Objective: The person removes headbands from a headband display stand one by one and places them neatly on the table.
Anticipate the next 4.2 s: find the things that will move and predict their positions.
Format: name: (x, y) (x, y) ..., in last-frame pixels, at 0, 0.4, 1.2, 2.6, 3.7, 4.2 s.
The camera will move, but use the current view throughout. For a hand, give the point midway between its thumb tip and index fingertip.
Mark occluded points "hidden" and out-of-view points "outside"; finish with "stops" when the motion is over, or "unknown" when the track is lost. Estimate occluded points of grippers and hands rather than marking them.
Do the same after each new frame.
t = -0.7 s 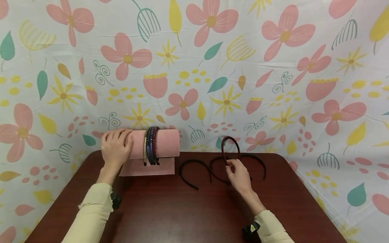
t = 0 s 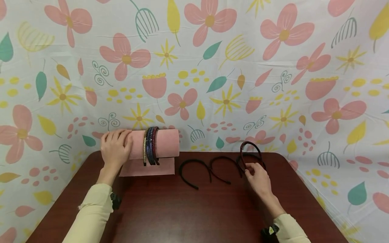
dark brown beaded headband: (250, 154) (257, 158) (274, 162) (282, 169) stops
right hand: (252, 168) (258, 169) (274, 173) (281, 178) stops

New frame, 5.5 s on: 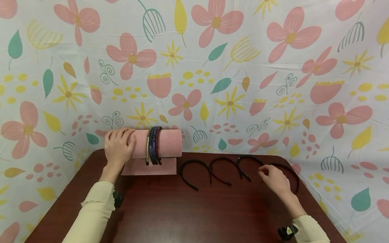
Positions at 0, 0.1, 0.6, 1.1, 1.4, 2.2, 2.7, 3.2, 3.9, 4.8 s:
right hand: (265, 172) (263, 171) (251, 168) (238, 166) (231, 166) (209, 167) (194, 168) (181, 168) (168, 165) (166, 162)

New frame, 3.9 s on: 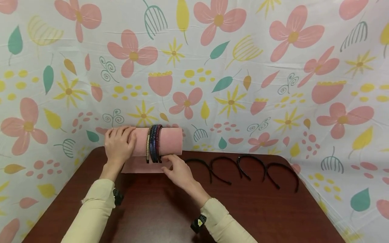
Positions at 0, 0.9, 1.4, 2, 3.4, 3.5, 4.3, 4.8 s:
red beaded headband: (158, 141) (158, 141) (162, 141) (179, 139) (205, 159) (206, 161) (213, 182) (211, 195)
right hand: (168, 163) (167, 161) (171, 158) (185, 156) (204, 177) (205, 179) (214, 201) (211, 215)

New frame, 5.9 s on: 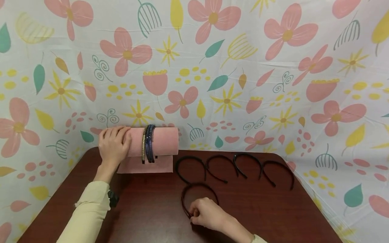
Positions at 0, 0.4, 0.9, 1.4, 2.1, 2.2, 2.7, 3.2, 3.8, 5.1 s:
red beaded headband: (200, 199) (199, 197) (198, 192) stops
blue beaded headband: (151, 142) (151, 142) (151, 142) (151, 142) (151, 142) (151, 142) (151, 142) (151, 142) (151, 142) (171, 140)
right hand: (196, 219) (195, 214) (193, 207) (190, 197) (175, 178) (174, 175) (168, 163) (160, 158) (158, 158) (181, 154)

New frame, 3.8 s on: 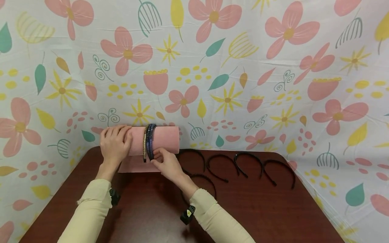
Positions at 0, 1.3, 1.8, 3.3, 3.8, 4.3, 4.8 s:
blue beaded headband: (152, 142) (172, 139) (181, 139) (217, 155) (226, 167) (232, 178) (237, 188)
right hand: (159, 157) (182, 153) (193, 154) (218, 171) (227, 182) (232, 192) (236, 201)

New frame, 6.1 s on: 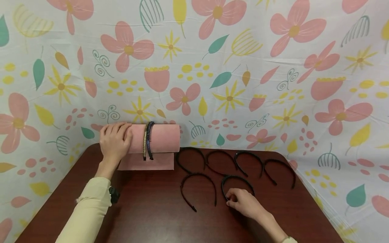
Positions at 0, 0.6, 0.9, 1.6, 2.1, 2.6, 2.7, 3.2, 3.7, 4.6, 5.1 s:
right hand: (232, 201) (231, 201) (231, 200) (226, 195) (211, 189) (194, 183) (189, 181) (174, 169) (168, 162) (157, 156) (161, 154)

